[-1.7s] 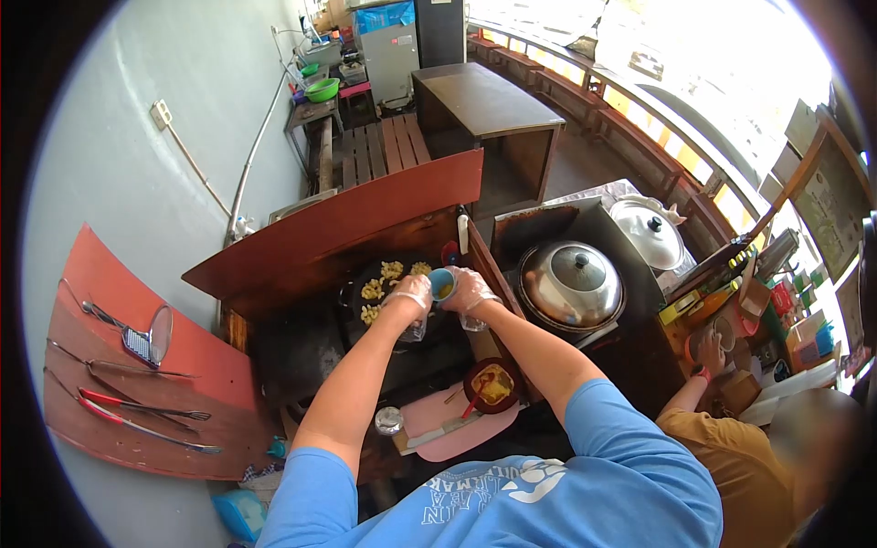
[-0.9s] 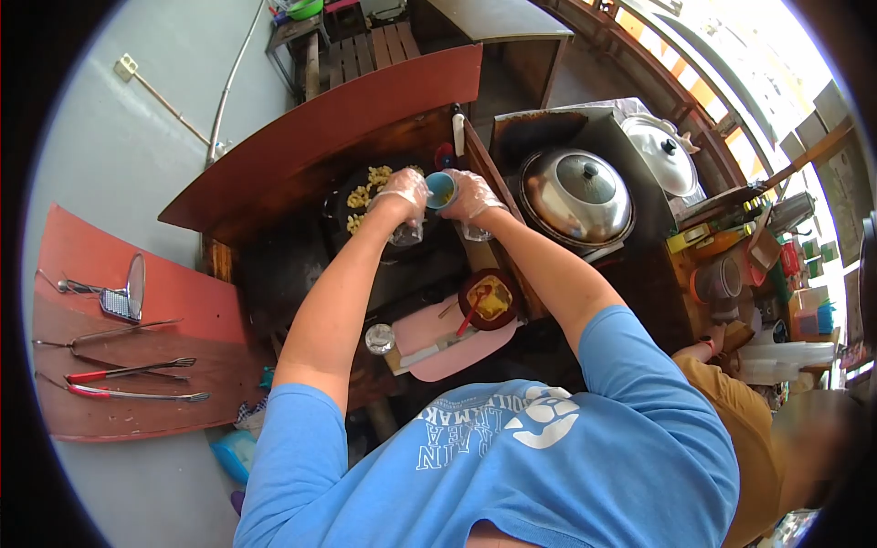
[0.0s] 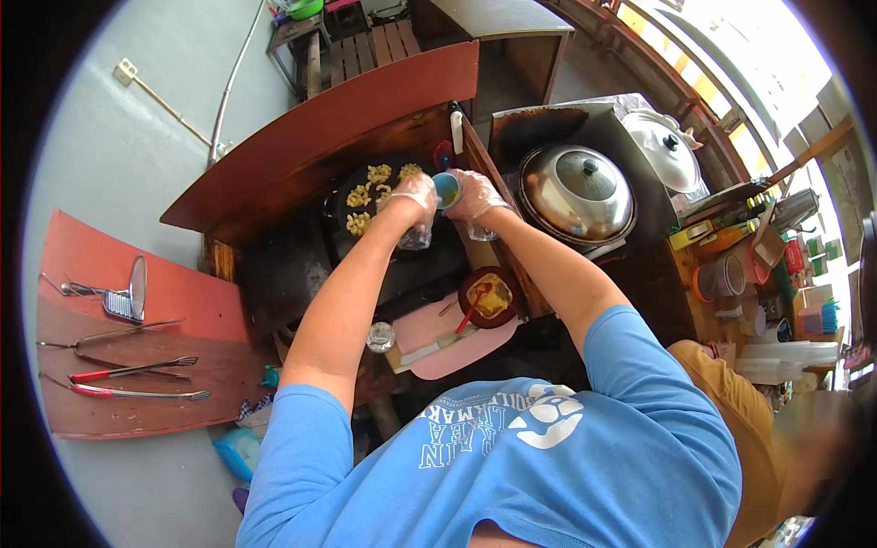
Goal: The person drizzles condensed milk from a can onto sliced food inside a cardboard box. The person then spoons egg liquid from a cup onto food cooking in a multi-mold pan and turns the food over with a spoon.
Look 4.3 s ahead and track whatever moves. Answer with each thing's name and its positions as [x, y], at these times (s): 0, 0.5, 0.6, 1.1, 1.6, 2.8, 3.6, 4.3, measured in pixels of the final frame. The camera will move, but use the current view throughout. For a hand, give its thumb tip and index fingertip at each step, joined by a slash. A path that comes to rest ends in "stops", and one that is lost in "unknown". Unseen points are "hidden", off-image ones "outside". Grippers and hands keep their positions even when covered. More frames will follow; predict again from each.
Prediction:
blue plastic cup: [447, 190] [448, 188] [448, 189] [454, 191] [458, 191] [463, 190] stops
left hand: [420, 212]/[421, 199] [423, 209]/[419, 198] [427, 208]/[425, 195] [433, 207]/[434, 198] [432, 219]/[434, 204] [438, 212]/[436, 199] [442, 220]/[441, 203] [442, 206]/[445, 200]
right hand: [447, 214]/[445, 182] [448, 210]/[446, 180] [449, 211]/[447, 180] [453, 210]/[452, 182] [456, 210]/[456, 182] [463, 210]/[461, 182] [466, 214]/[464, 185] [464, 214]/[467, 187]

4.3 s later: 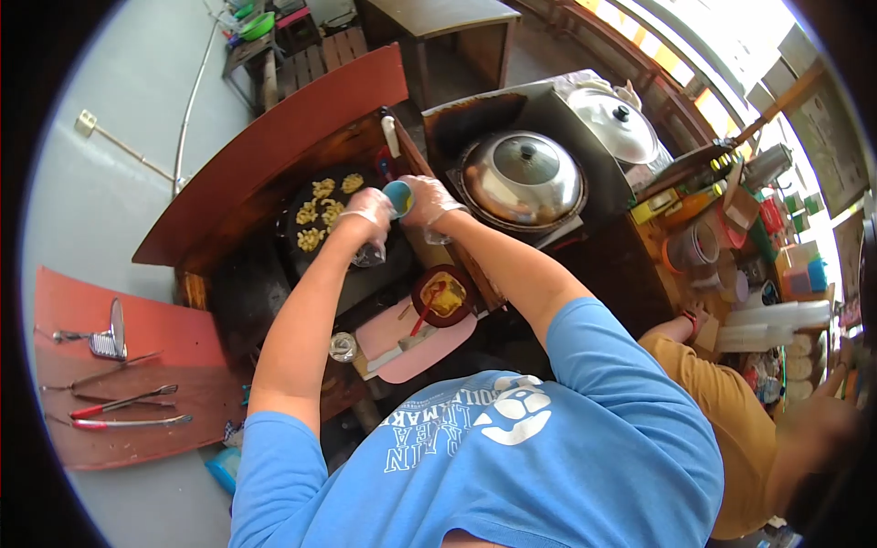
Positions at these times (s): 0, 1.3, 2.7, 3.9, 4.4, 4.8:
blue plastic cup: [399, 199] [398, 202] [363, 196] [335, 188] [328, 186] [327, 185]
long-handled metal spoon: hidden hidden hidden [318, 202] [302, 191] [272, 196]
left hand: [378, 213]/[381, 207] [377, 236]/[382, 221] [350, 231]/[350, 223] [301, 200]/[309, 200] [277, 196]/[280, 197] [252, 204]/[252, 205]
right hand: [399, 218]/[399, 191] [402, 221]/[397, 193] [362, 214]/[358, 190] [339, 207]/[334, 176] [324, 204]/[332, 178] [324, 206]/[333, 180]

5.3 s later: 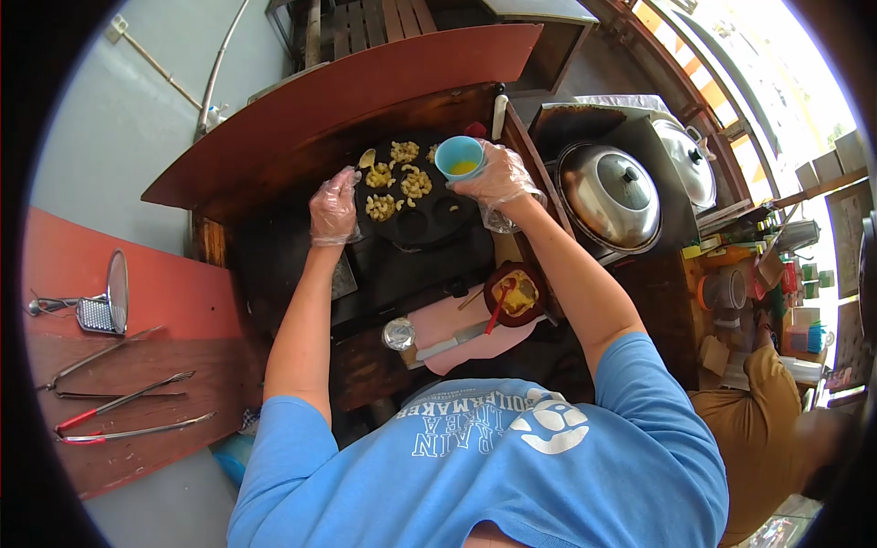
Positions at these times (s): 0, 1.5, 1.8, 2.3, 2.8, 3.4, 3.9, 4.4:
blue plastic cup: [460, 159] [427, 185] [429, 182] [440, 173] [468, 172] [473, 177] [437, 193] [409, 198]
long-handled metal spoon: [362, 167] [409, 195] [409, 202] [409, 187] [389, 182] [386, 186] [414, 202] [392, 217]
left hand: [351, 179]/[349, 170] [395, 200]/[399, 199] [392, 198]/[400, 200] [380, 190]/[386, 190] [373, 182]/[376, 185] [370, 195]/[368, 192] [400, 213]/[402, 206] [372, 217]/[377, 217]
right hand: [455, 187]/[465, 153] [437, 201]/[431, 160] [436, 198]/[431, 158] [440, 198]/[442, 161] [465, 198]/[472, 166] [471, 205]/[476, 168] [445, 211]/[439, 166] [418, 213]/[412, 173]

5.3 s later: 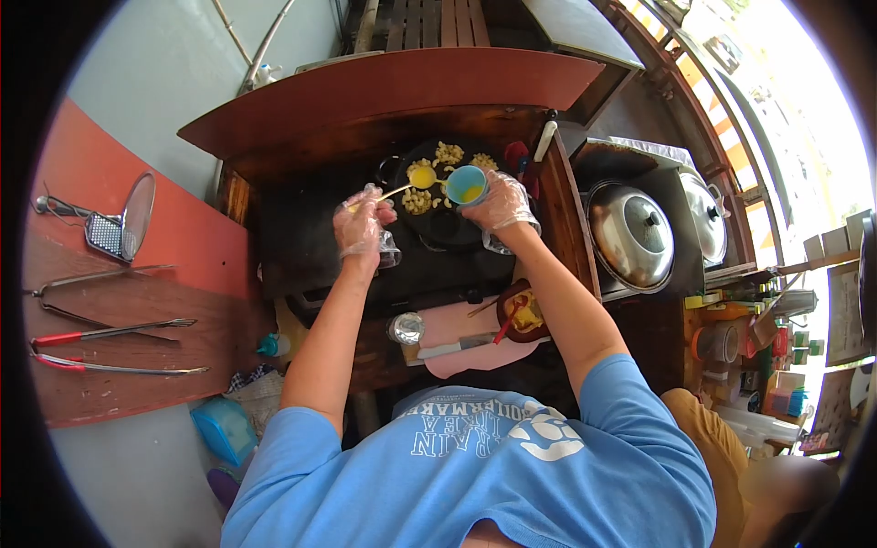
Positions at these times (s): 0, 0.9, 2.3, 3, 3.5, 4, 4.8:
blue plastic cup: [467, 186] [490, 184] [479, 174] [486, 154] [517, 161] [530, 172] [523, 179]
long-handled metal spoon: [396, 190] [403, 181] [451, 189] [453, 148] [439, 132] [454, 105] [510, 181]
left hand: [376, 191]/[376, 192] [391, 214]/[396, 202] [439, 182]/[442, 184] [426, 143]/[427, 146] [426, 133]/[423, 133] [432, 133]/[443, 121] [499, 183]/[500, 177]
right hand: [466, 210]/[474, 176] [489, 212]/[497, 169] [483, 196]/[487, 153] [482, 175]/[492, 148] [510, 183]/[522, 158] [521, 195]/[536, 167] [521, 199]/[537, 157]

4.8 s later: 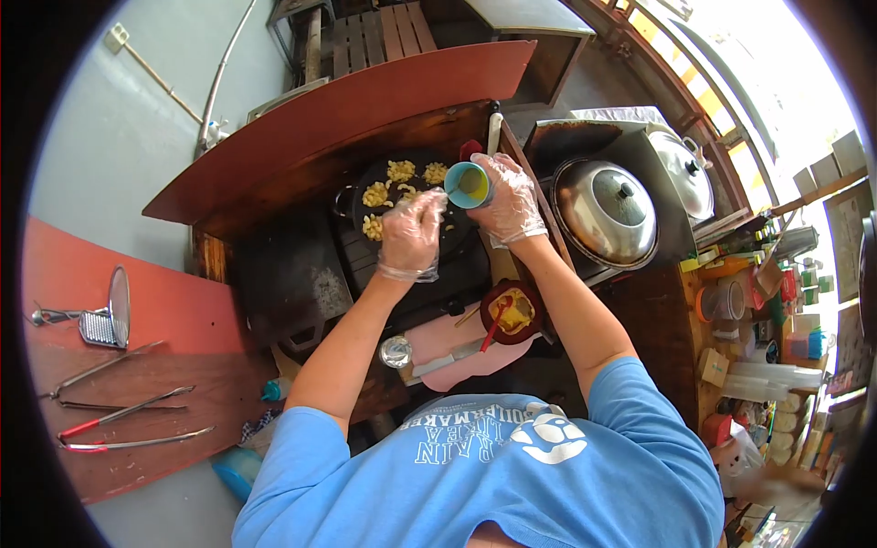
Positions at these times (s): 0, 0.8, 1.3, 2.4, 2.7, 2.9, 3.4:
blue plastic cup: [467, 185] [467, 173] [479, 175] [499, 195] [495, 190] [479, 187] [470, 185]
long-handled metal spoon: [449, 193] [441, 189] [424, 156] [416, 167] [446, 179] [463, 196] [446, 201]
left hand: [437, 200]/[439, 191] [422, 187]/[426, 186] [396, 156]/[397, 158] [392, 171]/[395, 171] [413, 185]/[419, 183] [451, 202]/[454, 194] [422, 202]/[425, 198]
right hand: [471, 206]/[476, 159] [469, 197]/[474, 155] [475, 198]/[486, 171] [494, 220]/[506, 185] [491, 214]/[503, 171] [479, 207]/[488, 162] [471, 209]/[475, 165]

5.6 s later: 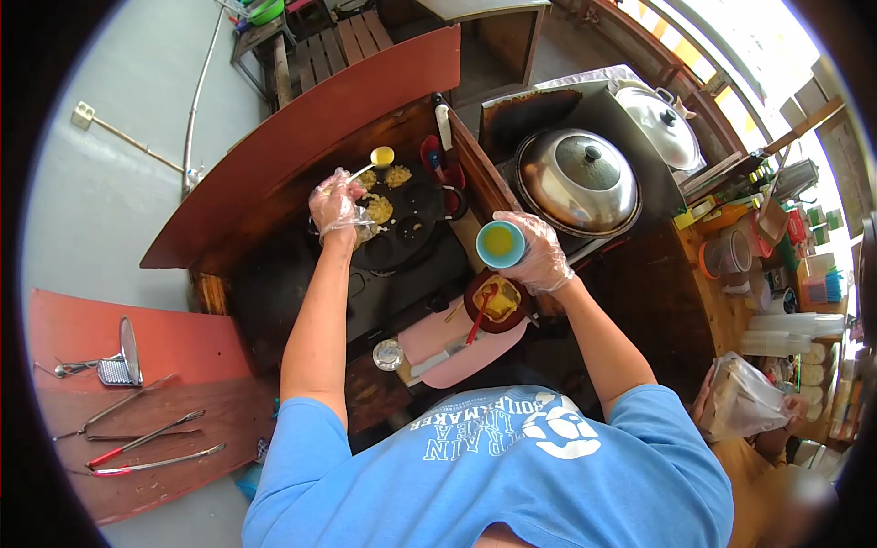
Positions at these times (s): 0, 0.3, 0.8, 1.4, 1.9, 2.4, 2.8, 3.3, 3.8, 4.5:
long-handled metal spoon: [363, 170] [365, 168] [369, 163] [322, 180] [309, 241] [314, 234] [316, 232] [349, 240] [344, 248] [352, 242]
left hand: [345, 171]/[344, 174] [346, 171]/[345, 172] [343, 173]/[343, 174] [298, 195]/[296, 193] [294, 251]/[296, 250] [307, 259]/[307, 247] [311, 263]/[311, 250] [340, 251]/[337, 243] [338, 258]/[339, 250] [341, 244]/[346, 232]

